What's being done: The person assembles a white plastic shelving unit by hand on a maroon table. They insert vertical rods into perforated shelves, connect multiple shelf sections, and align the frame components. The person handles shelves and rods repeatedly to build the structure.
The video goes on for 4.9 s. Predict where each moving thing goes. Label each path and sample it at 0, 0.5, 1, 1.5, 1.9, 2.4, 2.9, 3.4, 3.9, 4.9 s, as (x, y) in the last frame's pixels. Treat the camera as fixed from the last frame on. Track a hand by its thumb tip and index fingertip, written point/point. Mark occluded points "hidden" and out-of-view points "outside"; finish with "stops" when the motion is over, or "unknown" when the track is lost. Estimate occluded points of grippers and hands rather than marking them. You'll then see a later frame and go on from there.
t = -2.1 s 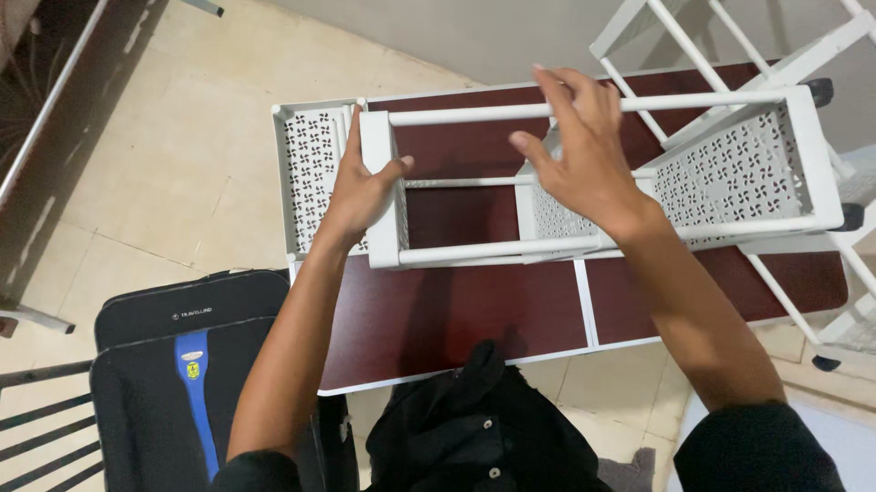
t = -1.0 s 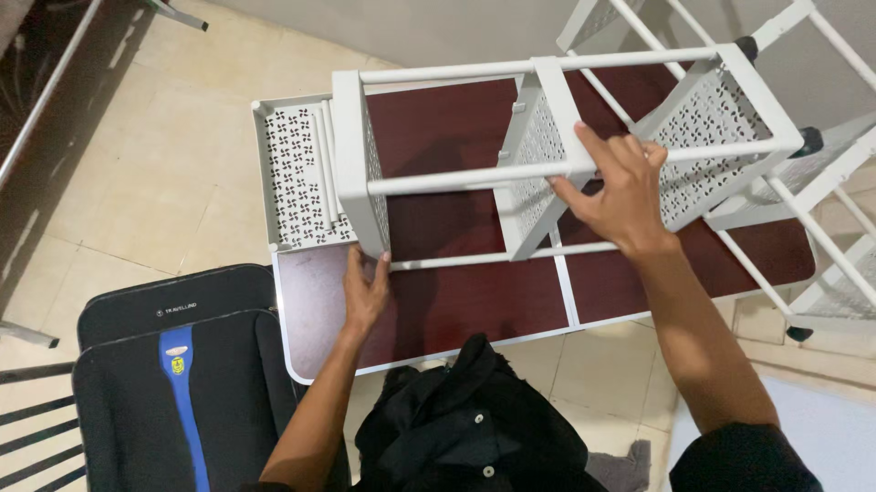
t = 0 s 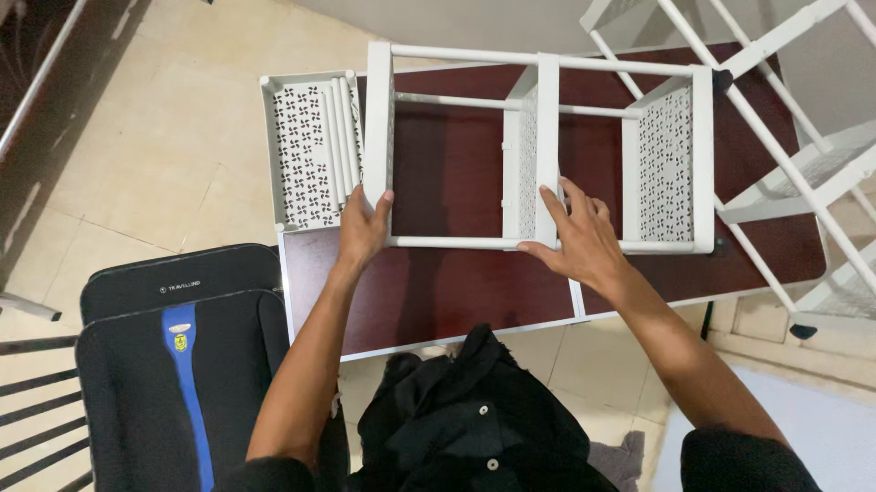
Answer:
white plastic shelving unit: (537, 157) (544, 169) (576, 173) (563, 137) (548, 130) (549, 126) (555, 139) (560, 138) (586, 134) (587, 111)
white perforated shelf tray: (313, 152) (313, 152) (313, 152) (313, 152) (313, 152) (313, 152) (313, 152) (323, 143) (327, 146) (332, 180)
left hand: (389, 191)/(377, 190) (374, 237)/(368, 219) (378, 174)/(384, 198) (370, 133)/(378, 137) (359, 128)/(368, 137) (367, 128)/(379, 129) (289, 142)/(333, 153) (324, 195)/(319, 197) (362, 189)/(331, 171) (366, 234)/(345, 228)
right hand: (522, 249)/(545, 188) (551, 226)/(563, 175) (581, 111)/(593, 84) (468, 211)/(457, 183) (453, 206)/(456, 185) (448, 203)/(454, 186) (528, 195)/(547, 144) (521, 200)/(536, 176) (563, 189)/(594, 192) (567, 162)/(593, 169)

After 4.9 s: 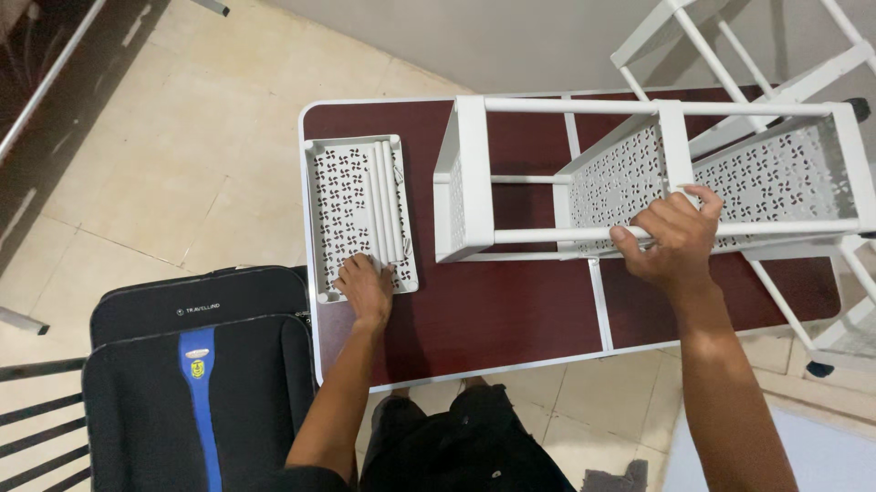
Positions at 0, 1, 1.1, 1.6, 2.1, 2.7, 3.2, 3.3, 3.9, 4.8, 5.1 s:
white plastic shelving unit: (637, 180) (604, 205) (603, 196) (602, 168) (595, 167) (590, 163) (614, 153) (614, 153) (607, 178) (608, 191) (608, 198)
white plastic rod: (371, 216) (329, 149) (340, 131) (351, 121) (351, 129) (341, 120) (336, 105) stops
white plastic rod: (379, 208) (379, 208) (379, 208) (379, 208) (379, 208) (379, 208) (379, 208) (367, 183) (337, 198) (312, 267) (324, 263)
left hand: (391, 271)/(371, 264) (306, 170)/(281, 178) (321, 150)/(294, 159) (332, 141)/(301, 140) (337, 147)/(302, 148) (332, 130)/(294, 135) (379, 233)/(370, 233) (388, 237)/(375, 232) (336, 230)/(330, 224) (313, 255)/(291, 247) (314, 252)/(280, 243)
right hand: (612, 227)/(638, 234) (474, 114)/(471, 98) (475, 121)/(475, 110) (471, 120)/(457, 103) (477, 132)/(458, 120) (468, 135)/(452, 112) (499, 174)/(506, 113) (489, 228)/(496, 159) (455, 248)/(468, 168) (451, 249)/(462, 170) (453, 252)/(456, 187)

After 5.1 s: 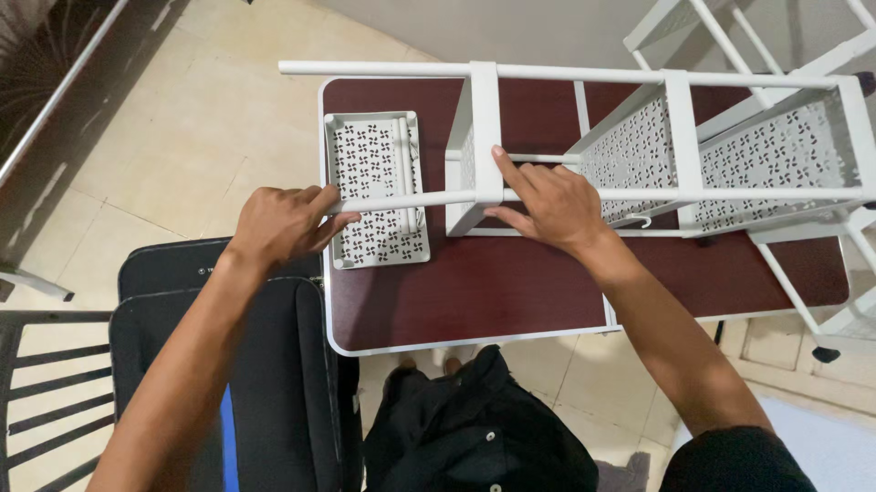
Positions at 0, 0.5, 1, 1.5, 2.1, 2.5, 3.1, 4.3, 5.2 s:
white plastic shelving unit: (647, 153) (646, 138) (644, 129) (645, 140) (647, 150) (647, 151) (653, 159) (634, 174) (628, 186)
white plastic rod: (387, 204) (393, 175) (396, 172) (395, 178) (389, 185) (384, 198) (406, 81) stops
left hand: (353, 212)/(320, 204) (361, 196)/(332, 188) (365, 203)/(342, 202) (368, 204)/(326, 205) (379, 202)/(329, 216) (373, 208)/(332, 187) (392, 273)/(378, 258) (469, 148)/(460, 166) (477, 138)/(473, 158)
right hand: (488, 213)/(495, 146) (488, 212)/(497, 148) (487, 209)/(496, 143) (483, 207)/(496, 141) (484, 214)/(493, 145) (490, 219)/(491, 152) (536, 265)/(539, 232) (551, 276)/(570, 276) (578, 282)/(598, 278)

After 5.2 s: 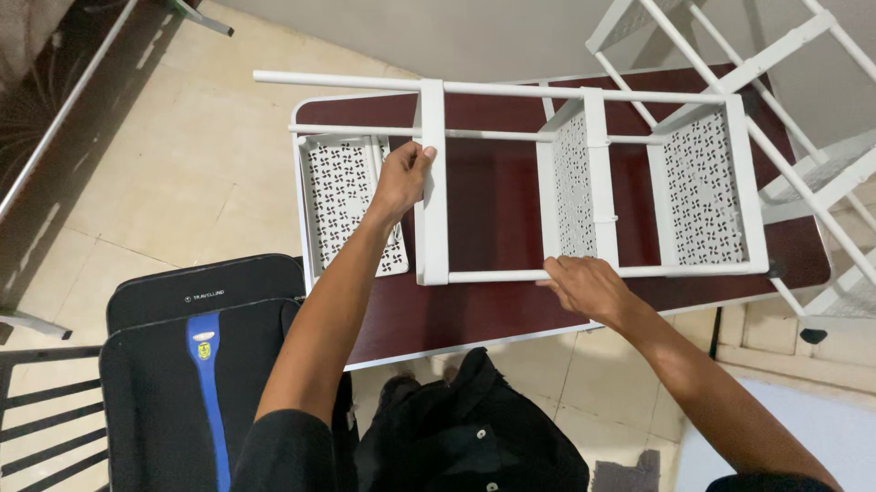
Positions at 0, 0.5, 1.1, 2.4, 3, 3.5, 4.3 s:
white plastic shelving unit: (582, 184) (593, 176) (567, 182) (586, 137) (601, 141) (597, 126) (593, 120)
white plastic rod: (371, 171) (371, 171) (371, 171) (371, 171) (371, 196) (341, 206) (241, 115)
left hand: (431, 149)/(430, 169) (452, 263)/(431, 252) (399, 200)/(386, 216) (381, 243)/(364, 241) (400, 257)/(377, 252) (352, 258)/(341, 260) (231, 176)/(228, 169)
right hand: (543, 282)/(562, 277) (563, 201)/(585, 192) (535, 223)/(568, 139) (569, 202)/(583, 187) (559, 207)/(554, 168) (547, 185)/(535, 152) (475, 93)/(490, 62)

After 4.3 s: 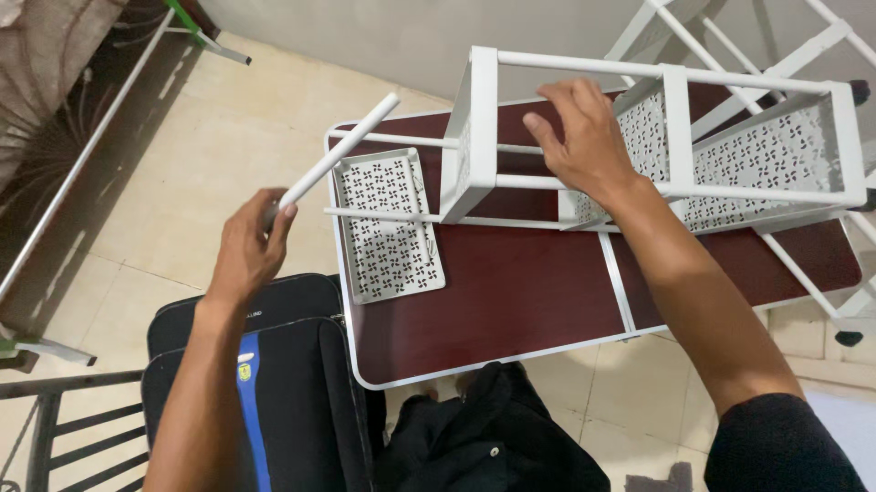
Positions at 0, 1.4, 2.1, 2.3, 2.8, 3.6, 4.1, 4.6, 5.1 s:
white plastic shelving unit: (646, 148) (604, 140) (610, 141) (609, 146) (605, 151) (603, 159) (601, 156) (595, 139) (603, 140)
white plastic rod: (333, 156) (352, 107) (351, 109) (345, 120) (348, 128) (346, 127) (352, 111) (345, 78) (345, 78)
left hand: (290, 206)/(286, 199) (307, 121)/(294, 113) (316, 133)/(296, 124) (318, 136)/(295, 131) (325, 145)/(297, 141) (335, 136)/(308, 162) (337, 123)/(308, 131) (318, 108)/(296, 95) (427, 261)/(413, 265)
right hand: (527, 123)/(540, 93) (481, 111)/(478, 97) (477, 111)/(474, 99) (469, 125)/(467, 109) (468, 127)/(464, 108) (468, 135)/(466, 120) (473, 121)/(469, 105) (489, 183)/(484, 123) (490, 225)/(491, 178)

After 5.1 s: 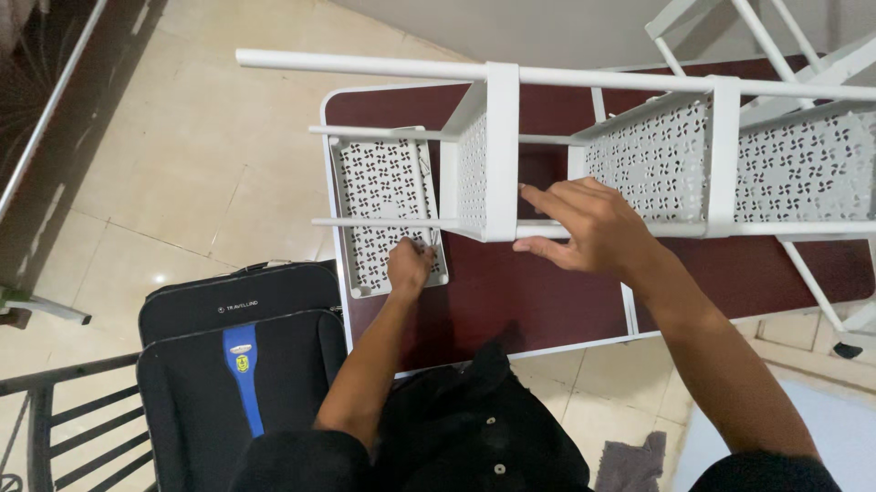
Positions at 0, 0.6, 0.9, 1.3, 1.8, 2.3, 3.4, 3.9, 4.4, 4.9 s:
white plastic shelving unit: (668, 164) (670, 160) (677, 163) (672, 168) (683, 178) (677, 175) (672, 180) (672, 170) (667, 154) (664, 143)
white plastic rod: (420, 195) (396, 242) (372, 270) (361, 255) (373, 251) (370, 235) (382, 242) (372, 237) (363, 222) (363, 222)
left hand: (432, 249)/(416, 252) (401, 301)/(385, 300) (320, 312)/(320, 315) (317, 269)/(271, 292) (335, 265)/(285, 280) (334, 246)/(280, 254) (349, 247)/(282, 273) (309, 234)/(269, 209) (406, 242)/(409, 239) (427, 245)/(426, 235)
right hand: (518, 249)/(522, 193) (513, 247)/(521, 207) (513, 251)/(518, 211) (515, 247)/(521, 219) (511, 244)/(522, 207) (512, 239)/(519, 217) (514, 237)/(528, 236) (513, 243)/(522, 219) (511, 235)/(523, 211) (511, 232)/(521, 207)

